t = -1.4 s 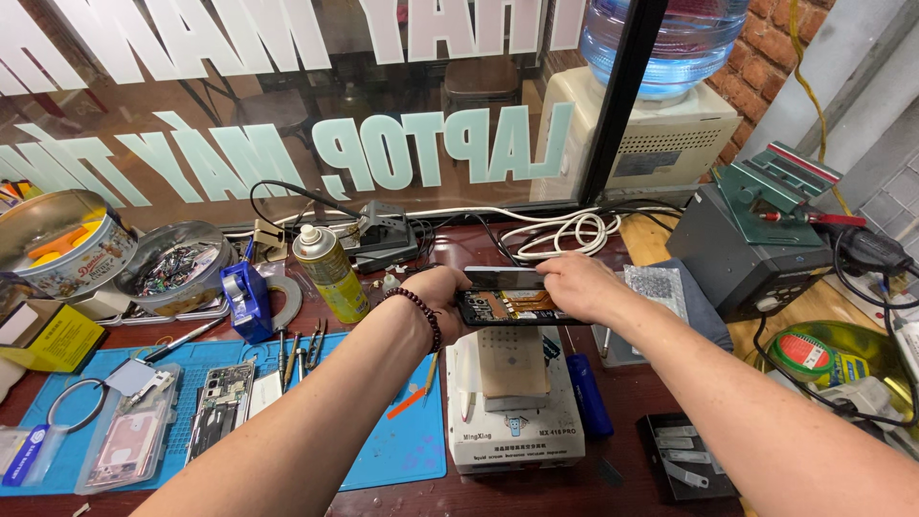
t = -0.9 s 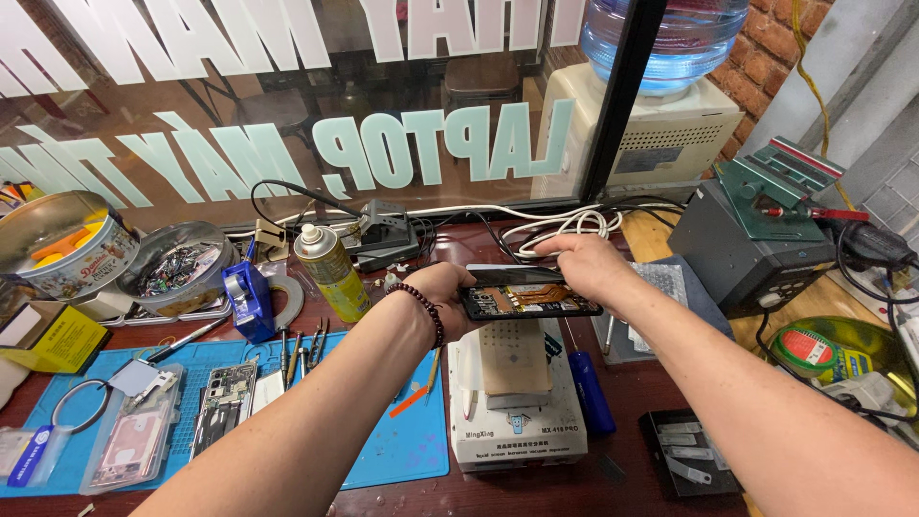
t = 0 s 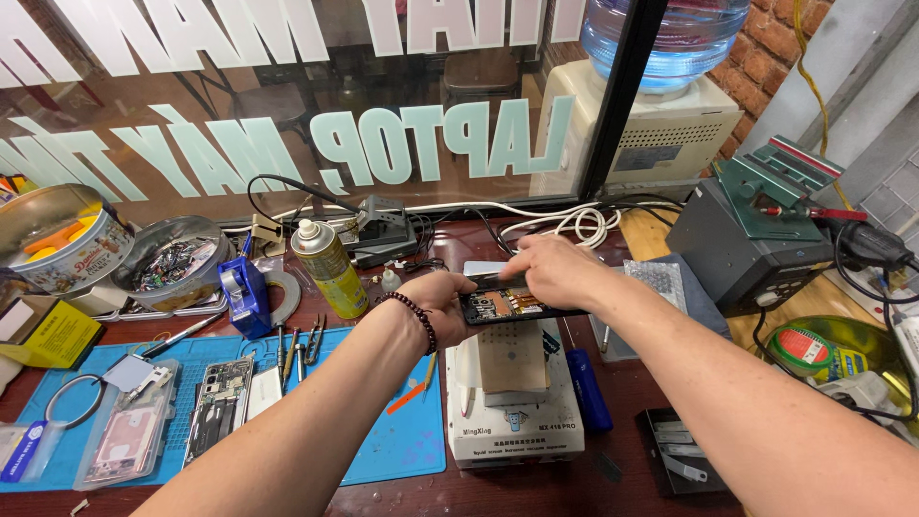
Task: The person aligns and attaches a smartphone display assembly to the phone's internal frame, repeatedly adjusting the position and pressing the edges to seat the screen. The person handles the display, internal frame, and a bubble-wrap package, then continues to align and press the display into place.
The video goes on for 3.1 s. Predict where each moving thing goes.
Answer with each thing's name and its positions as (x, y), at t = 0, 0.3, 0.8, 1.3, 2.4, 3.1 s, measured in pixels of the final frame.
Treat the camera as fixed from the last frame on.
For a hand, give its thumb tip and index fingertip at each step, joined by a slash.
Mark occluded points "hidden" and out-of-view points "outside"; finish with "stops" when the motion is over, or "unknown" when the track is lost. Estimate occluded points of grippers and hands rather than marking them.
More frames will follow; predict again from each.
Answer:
smartphone display assembly: (501, 281) (496, 279) (482, 286) (475, 287) (509, 282) (510, 283)
right hand: (535, 280)/(504, 280) (510, 269)/(495, 261) (500, 287)/(490, 283) (509, 282)/(481, 283) (572, 262)/(545, 259) (576, 272)/(550, 270)

